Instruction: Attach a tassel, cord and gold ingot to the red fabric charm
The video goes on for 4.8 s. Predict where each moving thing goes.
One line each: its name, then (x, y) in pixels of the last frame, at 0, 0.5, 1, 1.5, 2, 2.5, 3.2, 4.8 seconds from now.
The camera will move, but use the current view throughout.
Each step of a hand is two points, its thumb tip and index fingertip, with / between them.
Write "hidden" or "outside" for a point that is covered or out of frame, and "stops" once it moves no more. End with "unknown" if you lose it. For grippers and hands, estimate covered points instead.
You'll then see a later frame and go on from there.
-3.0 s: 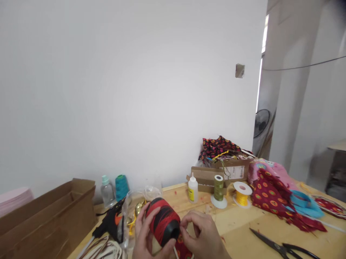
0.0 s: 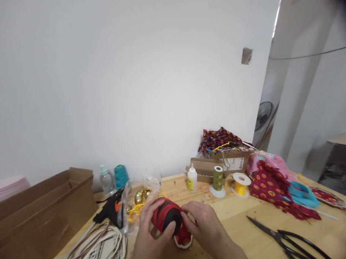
red thread cone with black core: (167, 217) (168, 219) (167, 218) (166, 217) (167, 219) (179, 225) (168, 210) hidden
left hand: (172, 221)/(165, 203) (171, 225)/(166, 207) (169, 226)/(165, 206) (172, 227)/(169, 207) (171, 230)/(170, 209) (180, 242)/(180, 214) (160, 207)/(161, 197) (190, 194)/(191, 196)
right hand: (185, 213)/(180, 216) (188, 214)/(183, 220) (182, 211)/(179, 216) (187, 214)/(183, 219) (190, 216)/(186, 221) (185, 210)/(184, 214) (174, 228)/(176, 197) unknown

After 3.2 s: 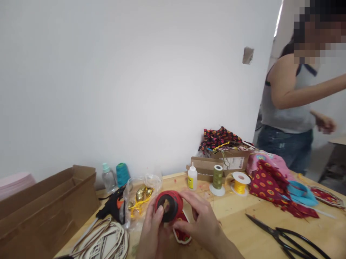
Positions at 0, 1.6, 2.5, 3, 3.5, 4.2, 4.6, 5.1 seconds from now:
red thread cone with black core: (169, 207) hidden (201, 200) (203, 196) (203, 195) (202, 196) (203, 196) (201, 199)
left hand: (161, 204)/(162, 195) (190, 192)/(191, 194) (189, 192)/(190, 195) (194, 189)/(193, 192) (195, 189)/(197, 195) (189, 192)/(191, 196) (188, 191)/(191, 194) (191, 187)/(193, 192)

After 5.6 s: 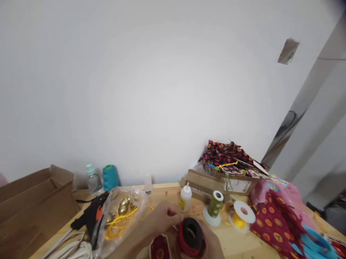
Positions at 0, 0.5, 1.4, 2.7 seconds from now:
red thread cone with black core: (191, 237) (190, 238) (188, 239) (184, 234)
left hand: (188, 216)/(182, 230) (187, 218)/(180, 226) (180, 226)/(185, 228) (185, 249)/(184, 218)

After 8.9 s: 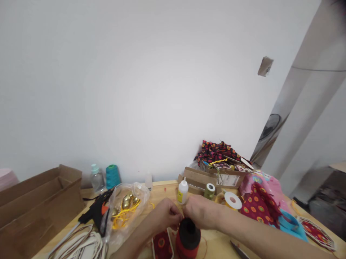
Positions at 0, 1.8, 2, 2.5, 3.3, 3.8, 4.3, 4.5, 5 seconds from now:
red thread cone with black core: (188, 240) (190, 239) (191, 238) (190, 235) (183, 231) (187, 241) (189, 247) (193, 245) (193, 242)
left hand: (180, 218)/(183, 229) (191, 246)/(193, 216) (190, 245)/(193, 218) (192, 248)/(189, 214) (187, 237)/(174, 206) (185, 222)/(189, 222) (187, 226)/(191, 229) (190, 227)/(195, 223) (192, 229)/(193, 222)
right hand: (193, 220)/(193, 222) (200, 225)/(196, 226) (201, 217)/(198, 229) (195, 241)/(191, 216) (184, 237)/(192, 210) (186, 255)/(190, 214) outside/(191, 221) (200, 255)/(196, 216) (192, 253)/(195, 217)

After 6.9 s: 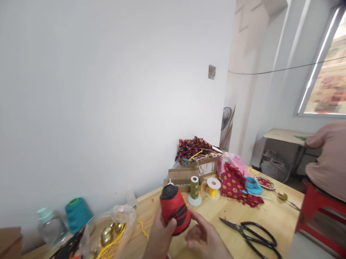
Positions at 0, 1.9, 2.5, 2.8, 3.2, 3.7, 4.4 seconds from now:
red thread cone with black core: (175, 209) (188, 217) stops
strand of red thread: hidden outside (186, 197) (177, 214) (160, 248) (181, 253) (184, 254)
left hand: (175, 216)/(174, 203) outside/(234, 214) (186, 198)/(191, 205) (174, 216)/(177, 215) (128, 243)/(131, 239) outside (176, 257)/outside
right hand: (190, 236)/(186, 206) (290, 246)/(277, 258) (220, 224)/(213, 219) (198, 222)/(182, 207) (184, 249)/outside (187, 243)/(187, 253) (191, 229)/(183, 225)

